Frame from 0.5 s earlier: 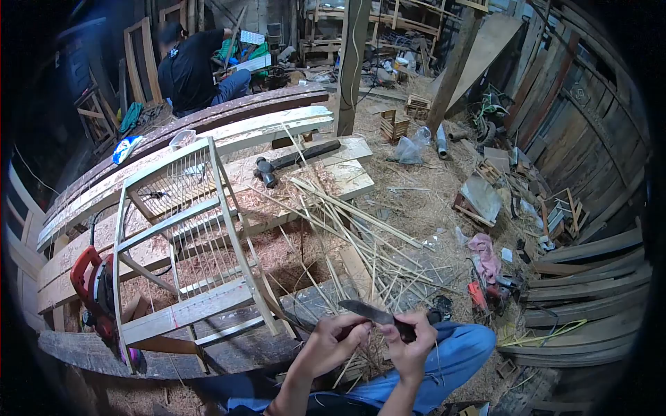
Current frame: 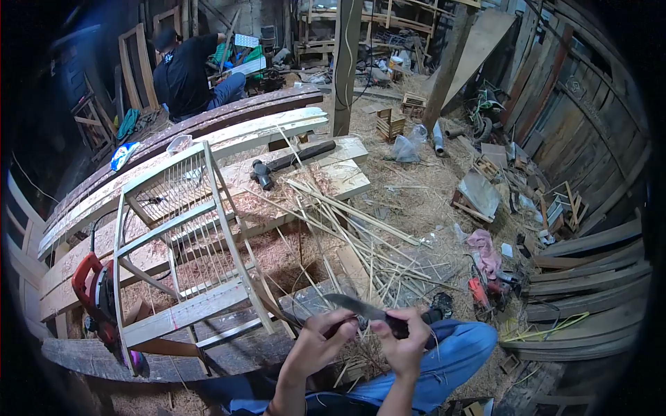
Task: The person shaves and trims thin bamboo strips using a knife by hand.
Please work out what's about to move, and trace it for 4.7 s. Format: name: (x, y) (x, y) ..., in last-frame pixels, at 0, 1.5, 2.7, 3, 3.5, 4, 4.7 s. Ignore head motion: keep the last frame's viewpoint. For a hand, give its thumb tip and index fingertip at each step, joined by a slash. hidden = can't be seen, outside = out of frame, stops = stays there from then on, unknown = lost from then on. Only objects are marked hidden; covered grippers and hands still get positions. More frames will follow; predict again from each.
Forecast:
knife with dark handle: (369, 312) (362, 316) (360, 334) (363, 333) (415, 313) (359, 325) (375, 323)
thin bamboo strip: (360, 329) (359, 333) (365, 344) (366, 346) (357, 335) stops
left hand: (352, 322)/(360, 305) (353, 318)/(361, 303) (358, 335)/(363, 323) (358, 339)/(366, 329) (341, 315)/(345, 315) (358, 327)/(362, 317) (352, 323)/(353, 318)
right hand: (382, 318)/(398, 312) (372, 321)/(387, 314) (361, 340)/(384, 325) (367, 341)/(393, 326) (411, 321)/(429, 314) (361, 333)/(381, 321) (381, 331)/(401, 320)

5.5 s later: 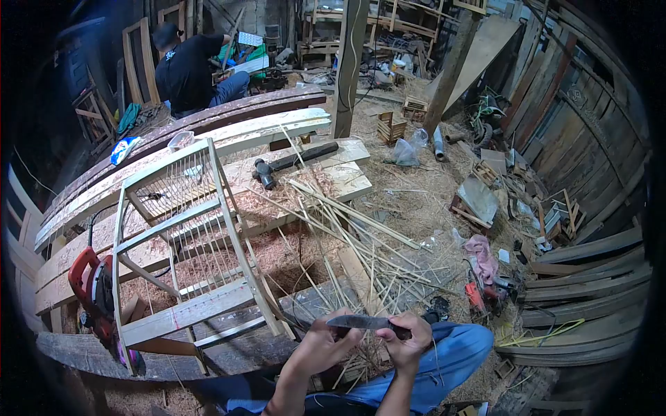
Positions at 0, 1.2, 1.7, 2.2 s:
knife with dark handle: (370, 323) (358, 336) (415, 316) (361, 339)
right hand: (371, 331)/(394, 320) (363, 335)/(381, 322) (421, 319)/(432, 312) (365, 342)/(389, 324)

